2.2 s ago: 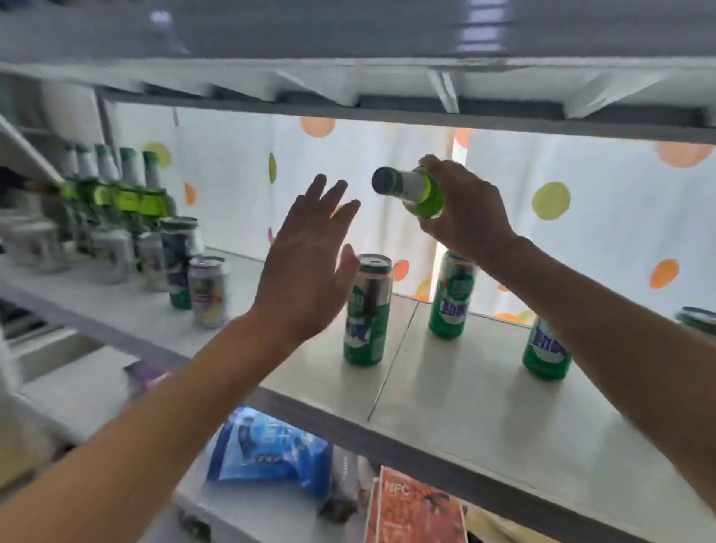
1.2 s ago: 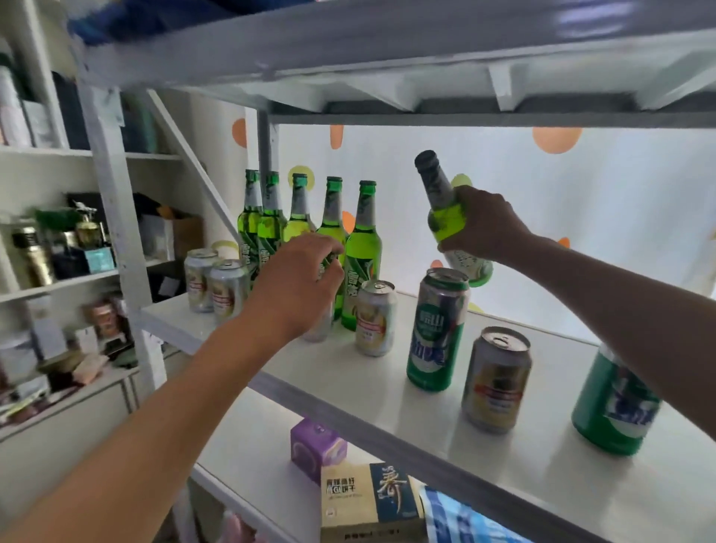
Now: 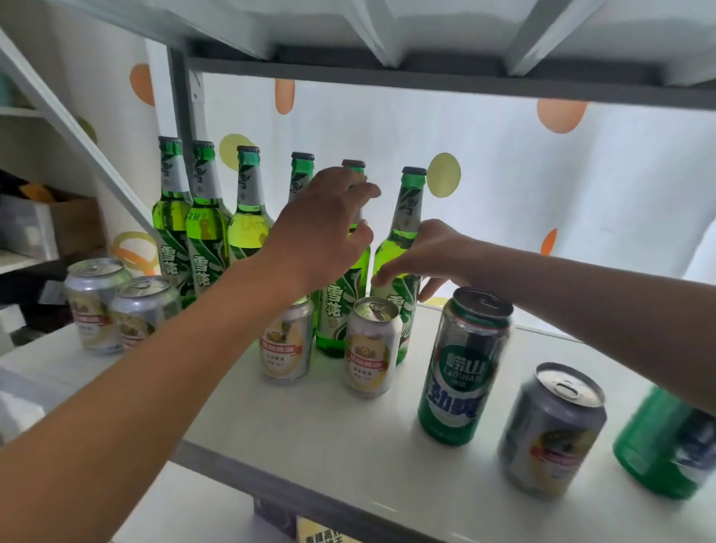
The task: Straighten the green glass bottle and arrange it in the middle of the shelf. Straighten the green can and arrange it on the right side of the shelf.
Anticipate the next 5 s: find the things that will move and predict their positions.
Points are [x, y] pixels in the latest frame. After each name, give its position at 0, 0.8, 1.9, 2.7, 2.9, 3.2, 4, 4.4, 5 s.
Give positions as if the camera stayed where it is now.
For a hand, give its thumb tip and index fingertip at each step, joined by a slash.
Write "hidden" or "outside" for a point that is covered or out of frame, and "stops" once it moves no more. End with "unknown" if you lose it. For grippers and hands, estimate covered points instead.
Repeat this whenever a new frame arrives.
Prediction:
green glass beer bottle: [397, 269] [410, 276] stops
left hand: [364, 219]/[376, 187] [461, 263]/[469, 220] unknown
right hand: [373, 286]/[397, 261] [471, 250]/[490, 207] unknown

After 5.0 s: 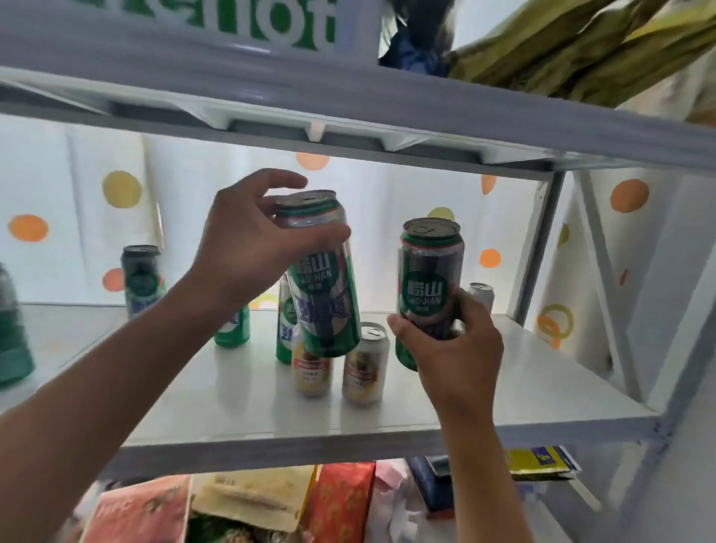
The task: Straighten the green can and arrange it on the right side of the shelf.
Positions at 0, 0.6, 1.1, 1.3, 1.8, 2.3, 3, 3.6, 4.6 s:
tall green beer can: [319, 274] outside outside outside outside outside outside outside outside
tall green beer can: [427, 291] outside outside outside outside outside outside outside outside
left hand: [345, 235]/[313, 184] outside outside outside outside outside outside outside outside
right hand: [390, 318]/[427, 290] outside outside outside outside outside outside outside outside

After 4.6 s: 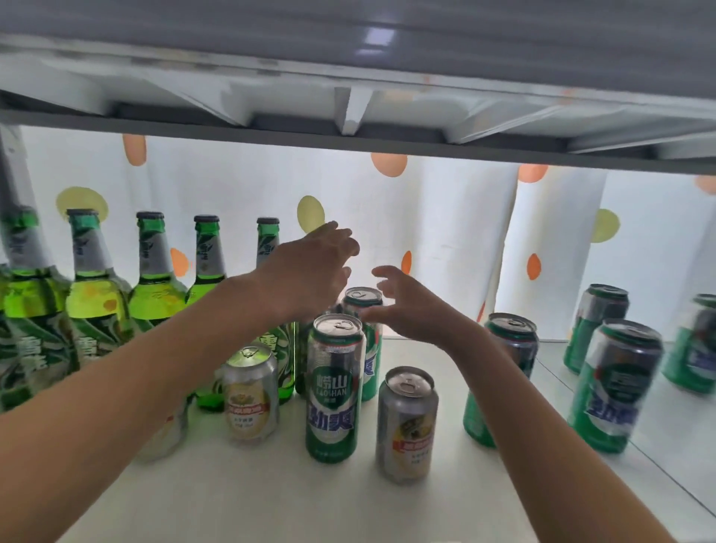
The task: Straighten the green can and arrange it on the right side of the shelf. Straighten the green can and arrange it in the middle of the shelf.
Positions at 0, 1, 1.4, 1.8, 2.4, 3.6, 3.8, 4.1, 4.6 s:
left hand: [350, 264]/[358, 243] outside outside outside outside outside outside outside outside
right hand: [361, 319]/[372, 275] outside outside outside outside outside outside outside outside

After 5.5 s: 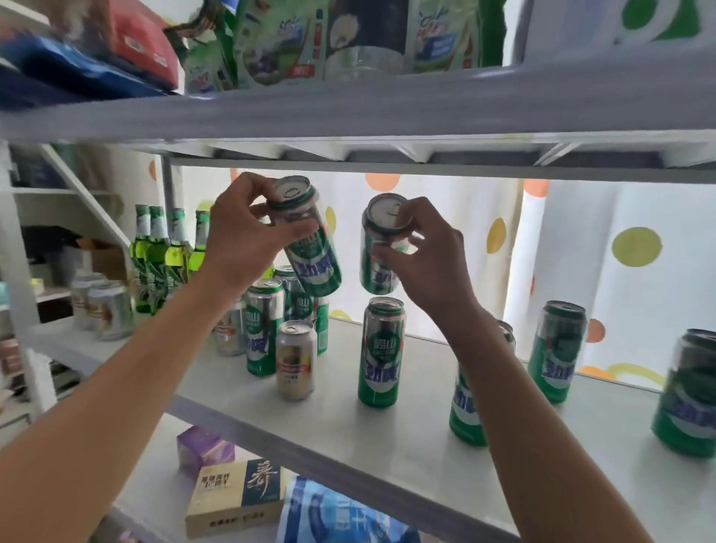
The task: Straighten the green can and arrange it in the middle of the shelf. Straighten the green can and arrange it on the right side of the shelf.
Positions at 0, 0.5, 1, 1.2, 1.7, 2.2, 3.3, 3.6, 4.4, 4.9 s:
tall green beer can: [304, 236] [335, 241] [330, 274] [332, 296] [336, 318] [339, 318] [341, 330] stops
tall green beer can: [384, 244] [380, 243] [388, 271] [389, 283] [375, 299] [374, 315] stops
left hand: [315, 226]/[278, 200] [350, 230]/[321, 211] [353, 263]/[335, 240] [353, 285]/[340, 257] [351, 304]/[342, 280] [350, 306]/[354, 274] [346, 280]/[352, 247] [418, 300]/[430, 252] [668, 343]/[693, 308] [587, 320]/[582, 306]
right hand: [376, 250]/[399, 226] [369, 231]/[387, 209] [371, 255]/[392, 236] [373, 267]/[393, 250] [367, 282]/[386, 268] [363, 299]/[382, 284] [391, 244]/[404, 248] [454, 281]/[470, 281] outside [707, 354]/outside

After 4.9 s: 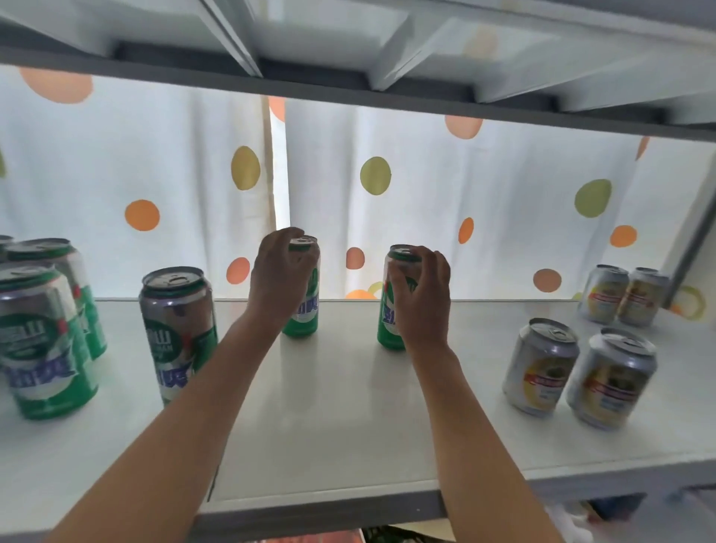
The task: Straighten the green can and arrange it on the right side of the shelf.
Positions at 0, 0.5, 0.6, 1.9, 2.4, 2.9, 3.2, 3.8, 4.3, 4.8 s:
tall green beer can: [301, 287] [307, 287] [313, 289] [121, 169] [101, 251] [87, 304] [75, 311] [67, 317] [60, 319] [6, 313]
tall green beer can: [399, 298] [399, 297] [400, 296] [264, 188] [217, 231] [196, 255] [159, 295] [143, 311] [145, 311] [120, 321]
left hand: [309, 250]/[307, 236] [316, 279]/[308, 251] [326, 280]/[307, 259] [185, 159]/[115, 102] [155, 225]/[108, 192] [138, 269]/[100, 247] [123, 277]/[85, 255] [111, 286]/[83, 258] [116, 273]/[85, 257] [43, 284]/[1, 259]
right hand: [396, 265]/[408, 252] [392, 274]/[409, 257] [391, 275]/[412, 258] [246, 175]/[282, 153] [191, 195]/[225, 174] [170, 234]/[207, 216] [139, 257]/[179, 235] [113, 276]/[140, 257] [111, 286]/[140, 267] [144, 260]/[159, 275]

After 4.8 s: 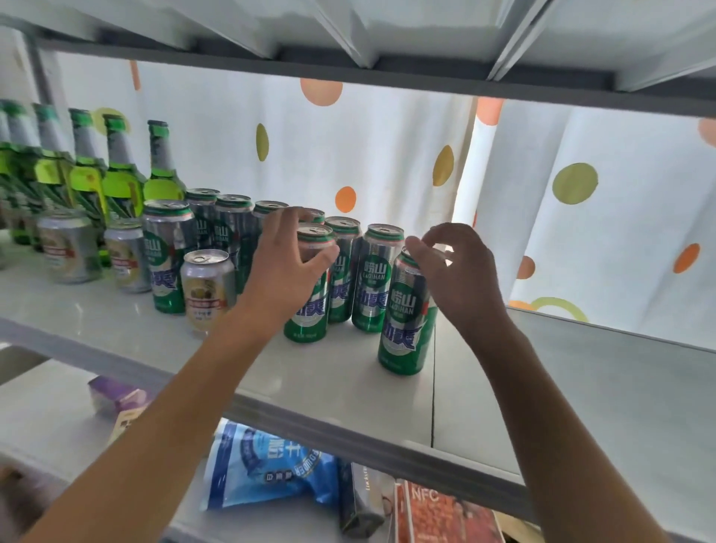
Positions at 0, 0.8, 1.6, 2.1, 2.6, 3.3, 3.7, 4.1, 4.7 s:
tall green beer can: [310, 283] [314, 286] [421, 255] [429, 273] [420, 286] stops
tall green beer can: [408, 313] [416, 310] [483, 294] [480, 304] [478, 302] [475, 290] [464, 303] [459, 302] [478, 292]
left hand: [336, 242]/[314, 220] [333, 269]/[313, 232] [450, 247]/[416, 205] [470, 260]/[438, 229] [453, 263]/[422, 242] [442, 263]/[416, 237] [432, 257]/[417, 231] [427, 257]/[419, 231] [335, 261]/[341, 221]
right hand: [410, 235]/[419, 249] [411, 289]/[453, 260] [486, 271]/[540, 261] [481, 277]/[526, 263] [475, 275]/[518, 260] [473, 268]/[508, 247] [458, 269]/[481, 245] [456, 274]/[480, 247] [399, 283]/[398, 244]

